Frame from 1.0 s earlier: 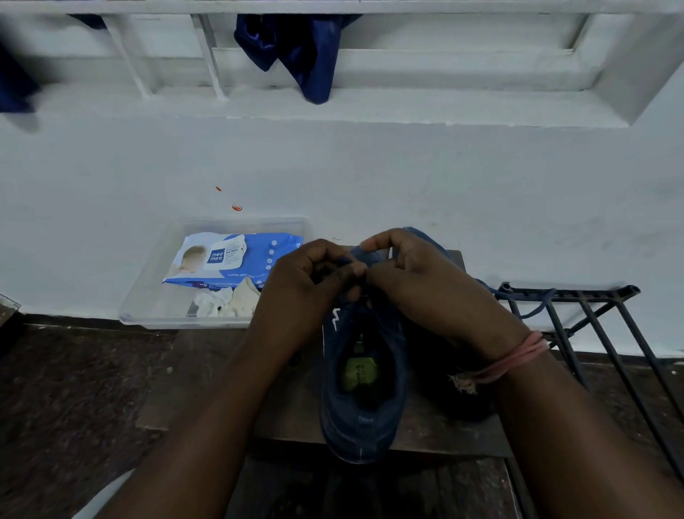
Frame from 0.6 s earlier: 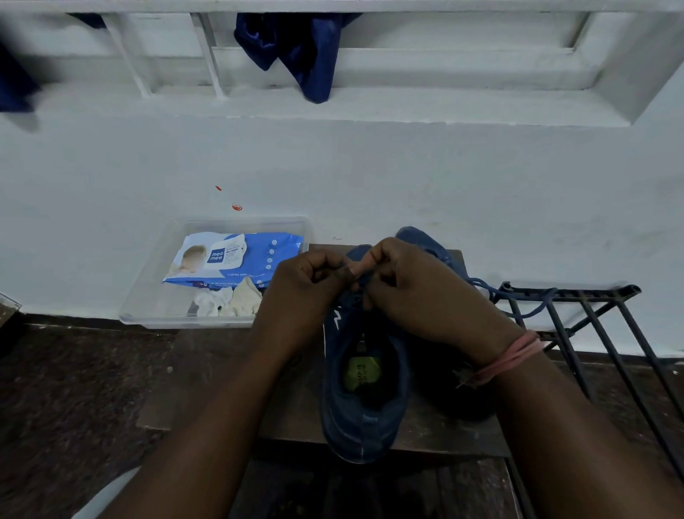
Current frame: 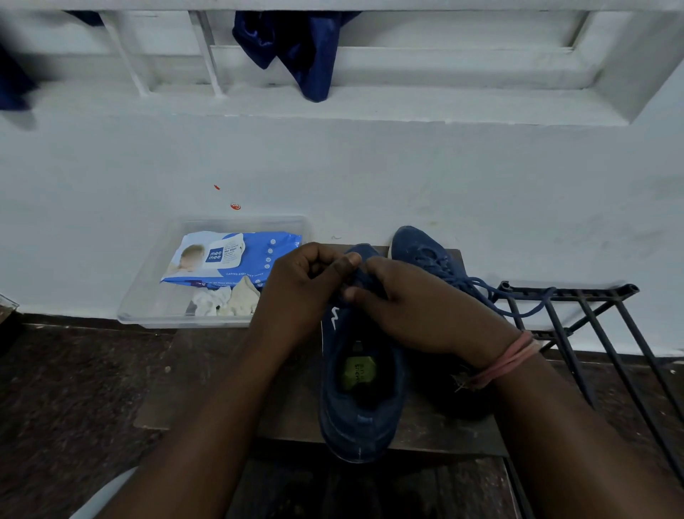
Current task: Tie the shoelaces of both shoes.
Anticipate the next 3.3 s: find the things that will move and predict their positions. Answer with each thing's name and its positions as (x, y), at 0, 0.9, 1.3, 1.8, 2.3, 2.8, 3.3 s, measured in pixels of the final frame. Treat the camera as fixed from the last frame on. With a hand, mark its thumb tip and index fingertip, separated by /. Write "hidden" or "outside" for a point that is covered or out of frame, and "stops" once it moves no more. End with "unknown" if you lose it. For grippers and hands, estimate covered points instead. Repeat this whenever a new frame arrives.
navy blue sneaker: (362, 351) (361, 351) (363, 350) (360, 344) (525, 298) (591, 319) (584, 320)
navy blue sneaker: (438, 276) (438, 276) (471, 343) (459, 383) outside outside outside
left hand: (352, 256)/(348, 271) (319, 271)/(309, 290) (311, 275)/(295, 275) (338, 357)/(328, 348) (463, 299)/(464, 292) (540, 299)/(538, 304) (552, 295)/(534, 298)
right hand: (348, 288)/(359, 298) (417, 360)/(446, 367) (486, 324)/(540, 332) (461, 377)/(462, 363) (569, 392)/(634, 364) (599, 374)/(643, 382) (592, 355)/(626, 366)

